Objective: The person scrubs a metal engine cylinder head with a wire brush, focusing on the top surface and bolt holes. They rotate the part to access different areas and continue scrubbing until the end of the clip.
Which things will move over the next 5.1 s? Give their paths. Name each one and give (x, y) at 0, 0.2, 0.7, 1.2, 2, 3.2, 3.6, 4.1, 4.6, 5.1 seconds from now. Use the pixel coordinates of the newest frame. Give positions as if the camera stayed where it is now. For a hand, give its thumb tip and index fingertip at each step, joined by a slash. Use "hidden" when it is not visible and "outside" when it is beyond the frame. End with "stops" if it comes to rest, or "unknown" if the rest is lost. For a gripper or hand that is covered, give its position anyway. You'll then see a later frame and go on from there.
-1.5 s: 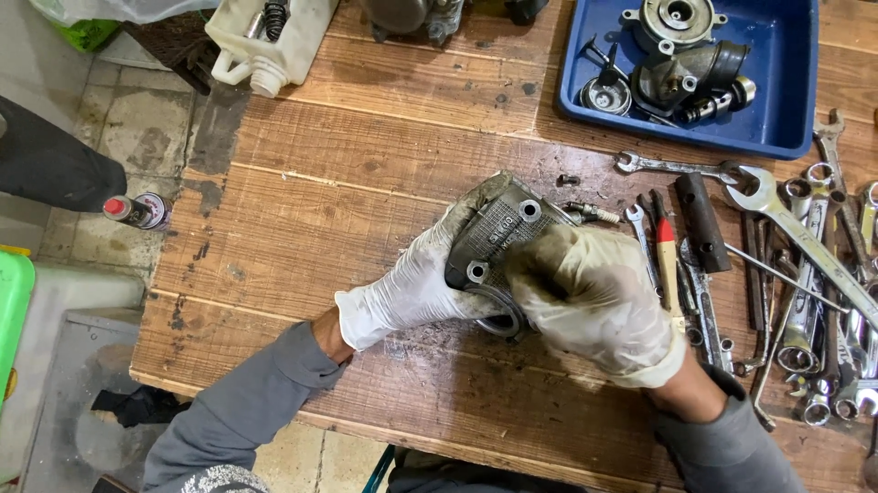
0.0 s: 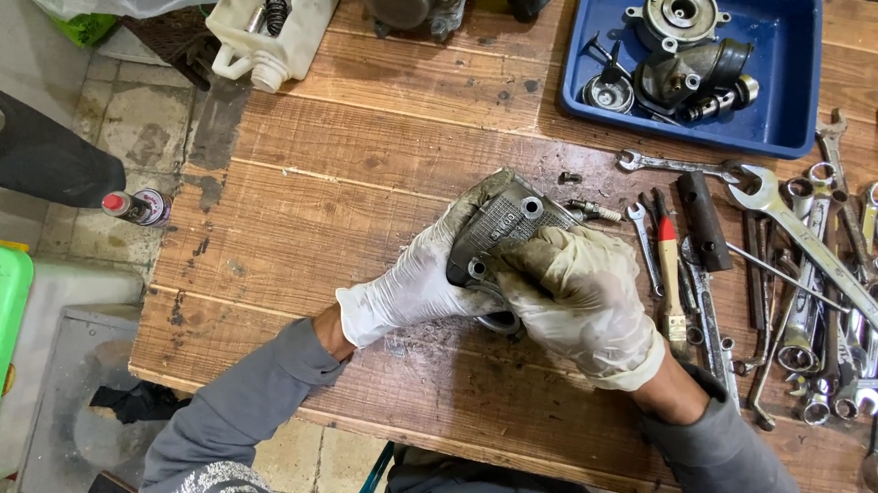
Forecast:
metal engine cylinder head: (508, 246) (508, 247) (506, 247) (507, 247) (508, 246) (512, 257) (520, 261) (535, 264) stops
small grey scrubbing tool: hidden hidden (498, 273) (496, 271) (481, 270) (524, 233) (551, 206) (711, 163) (739, 139) (703, 185)
left hand: (503, 308)/(496, 177) (503, 307)/(497, 176) (502, 309)/(496, 177) (503, 310)/(497, 177) (501, 308)/(496, 175) (507, 264)/(508, 184) (470, 247)/(489, 188) (496, 271)/(499, 176) (497, 297)/(504, 174) (495, 316)/(503, 186)
right hand: (510, 273)/(509, 260) (503, 268)/(506, 261) (505, 274)/(510, 270) (509, 274)/(516, 276) (495, 278)/(496, 271) (524, 247)/(538, 230) (559, 209)/(577, 204) (732, 181)/(725, 139) (742, 161)/(769, 129) (703, 203)/(712, 208)

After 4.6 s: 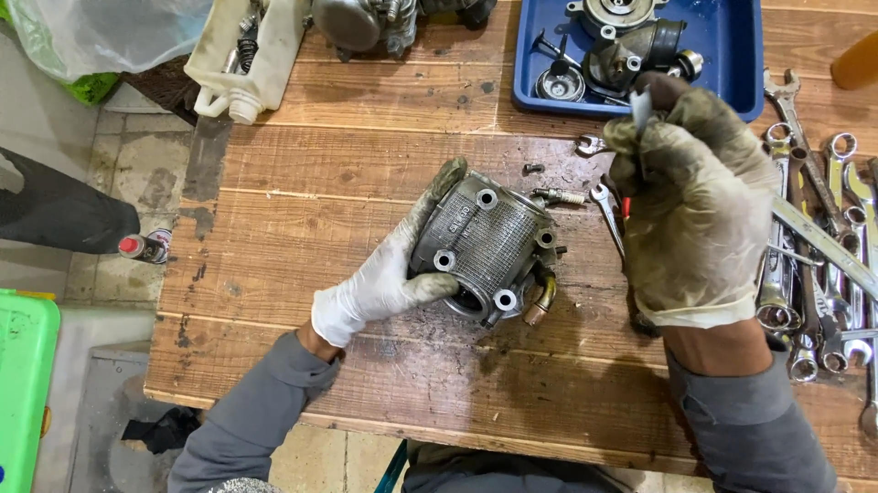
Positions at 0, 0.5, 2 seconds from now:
metal engine cylinder head: (487, 249) (488, 253) (506, 230)
small grey scrubbing tool: (639, 108) (613, 154) hidden
left hand: (452, 281)/(455, 169) (458, 301)/(456, 181) (498, 247)/(454, 175)
right hand: (647, 128)/(661, 96) (619, 170)/(621, 173) (546, 268)/(569, 196)

